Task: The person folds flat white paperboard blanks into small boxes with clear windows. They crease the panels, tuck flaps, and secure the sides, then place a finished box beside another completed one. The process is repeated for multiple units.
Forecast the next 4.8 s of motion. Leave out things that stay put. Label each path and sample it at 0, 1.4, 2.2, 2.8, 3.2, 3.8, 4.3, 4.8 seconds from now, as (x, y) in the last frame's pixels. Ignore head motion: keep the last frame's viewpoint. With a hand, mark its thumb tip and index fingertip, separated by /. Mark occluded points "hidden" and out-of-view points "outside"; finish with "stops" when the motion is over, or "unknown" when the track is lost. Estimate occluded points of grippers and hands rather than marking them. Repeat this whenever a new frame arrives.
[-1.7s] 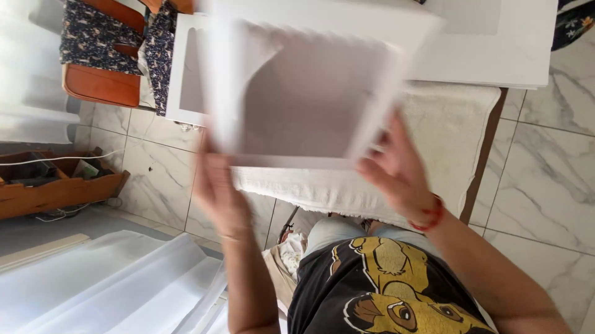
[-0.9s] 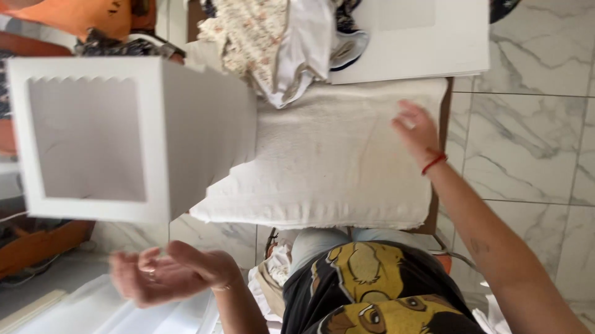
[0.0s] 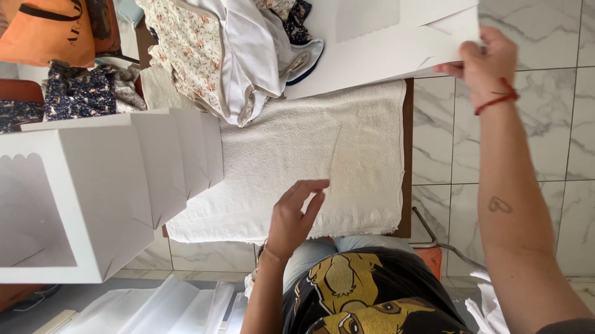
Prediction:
white paperboard window box blank: (381, 37) (329, 193) (342, 287) (399, 282) (430, 289) (332, 182) (328, 169) (327, 180)
left hand: (320, 194)/(327, 186) (273, 187)/(265, 180) (259, 236)/(276, 260) (308, 219)/(302, 227) (324, 211)/(343, 228) (272, 211)/(261, 193) (294, 214)/(289, 188) (307, 233)/(296, 230)
right hand: (464, 49)/(456, 39) (393, 185)/(413, 163) (466, 304)/(443, 268) (543, 312)/(525, 319) outside/(563, 324) (407, 198)/(429, 175) (374, 206)/(385, 182) (381, 222)/(385, 221)

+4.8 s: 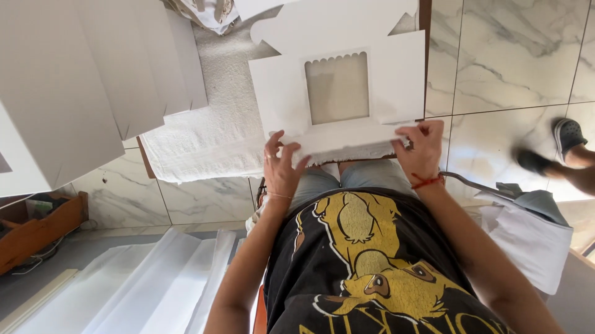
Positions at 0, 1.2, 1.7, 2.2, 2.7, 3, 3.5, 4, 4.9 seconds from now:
white paperboard window box blank: (337, 65) (340, 79) (338, 77) (337, 62) (333, 54) (332, 50) (338, 33) (337, 22) (389, 25)
left hand: (310, 153)/(297, 150) (327, 145)/(323, 138) (315, 153)/(313, 143) (292, 129)/(279, 112) (347, 125)/(319, 103) (300, 67)/(298, 70) (296, 52)/(275, 38) (350, 44)/(315, 29) (204, 68)/(198, 40)
right hand: (393, 135)/(398, 132) (370, 133)/(370, 129) (404, 123)/(418, 102) (402, 117)/(412, 96) (351, 111)/(355, 81) (364, 85)/(362, 79) (382, 33)/(390, 29) (364, 29)/(367, 24) outside

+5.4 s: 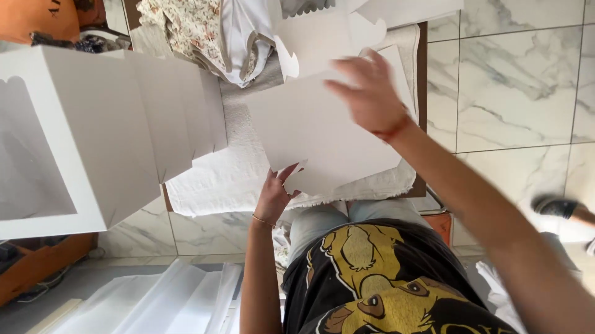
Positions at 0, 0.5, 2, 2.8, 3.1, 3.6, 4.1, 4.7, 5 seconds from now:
white paperboard window box blank: (327, 102) (332, 109) (341, 119) (342, 113) (341, 115) (338, 112) (343, 118) stops
left hand: (300, 193)/(297, 164) (306, 186)/(295, 186) (309, 158)/(304, 143) (297, 171)/(270, 157) (311, 170)/(290, 147) (345, 172)/(334, 149) (383, 155)/(360, 140) (362, 159)/(369, 139) (363, 160)/(367, 141)
right hand: (356, 88)/(329, 84) (389, 159)/(395, 157) (373, 150)/(377, 142) (409, 146)/(426, 135) (378, 155)/(396, 130) (342, 172)/(351, 144) (367, 199)/(385, 175) (386, 179)/(386, 163) (386, 182)/(385, 166)

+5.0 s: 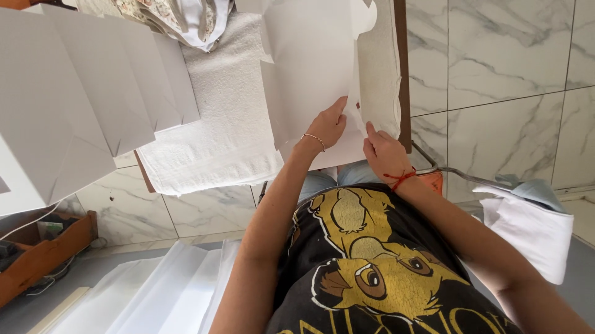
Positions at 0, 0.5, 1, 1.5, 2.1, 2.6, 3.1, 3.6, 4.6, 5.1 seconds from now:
white paperboard window box blank: (313, 74) (314, 73) (315, 70) (312, 64) (304, 71) (328, 69) (347, 59) (309, 70) (321, 74) (328, 97)
left hand: (342, 120)/(345, 99) (340, 116)/(347, 98) (347, 114)/(351, 90) (352, 111)/(357, 88) (235, 130)/(262, 110) (293, 104)/(294, 104) (322, 106)/(322, 106) (280, 165)/(292, 158) (346, 111)/(348, 109) (356, 115)/(348, 114)
right hand: (368, 140)/(365, 124) (372, 136)/(372, 120) (368, 131)/(368, 118) (362, 104)/(365, 106) (271, 158)/(289, 143) (306, 144)/(317, 154) (316, 125)/(317, 127) (392, 93)/(389, 104) (351, 93)/(360, 68) (351, 108)/(371, 112)

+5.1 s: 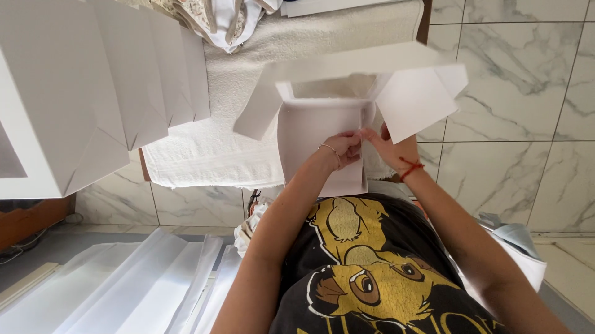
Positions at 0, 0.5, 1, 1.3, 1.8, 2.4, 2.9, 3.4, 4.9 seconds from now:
white paperboard window box blank: (339, 116) (343, 113) (330, 120) (331, 109) (332, 127) (293, 166) (318, 161) (347, 135) (319, 122)
left hand: (361, 137)/(353, 134) (360, 133)/(348, 133) (285, 161)/(268, 144) (276, 157)/(285, 148) (277, 152)/(276, 151) (257, 122)/(191, 104) (273, 130)/(277, 142) (283, 128)/(291, 143) (378, 108)/(385, 107)
right hand: (361, 132)/(379, 138) (374, 141)/(383, 148) (293, 131)/(292, 136) (283, 105)/(287, 110) (283, 135)/(289, 134) (238, 119)/(208, 97) (294, 126)/(296, 120) (287, 107)/(297, 121) (382, 115)/(396, 79)

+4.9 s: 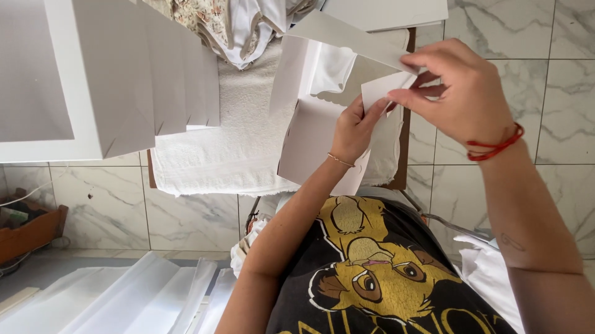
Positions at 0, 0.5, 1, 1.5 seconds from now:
white paperboard window box blank: (335, 107) (333, 103) (350, 99) (350, 121)
left hand: (383, 100)/(388, 102) (371, 98)/(373, 106) (373, 91)/(387, 81) (335, 148)/(289, 103)
right hand: (390, 95)/(402, 62) (384, 100)/(393, 81) (391, 102)/(413, 44) (397, 109)/(408, 51)

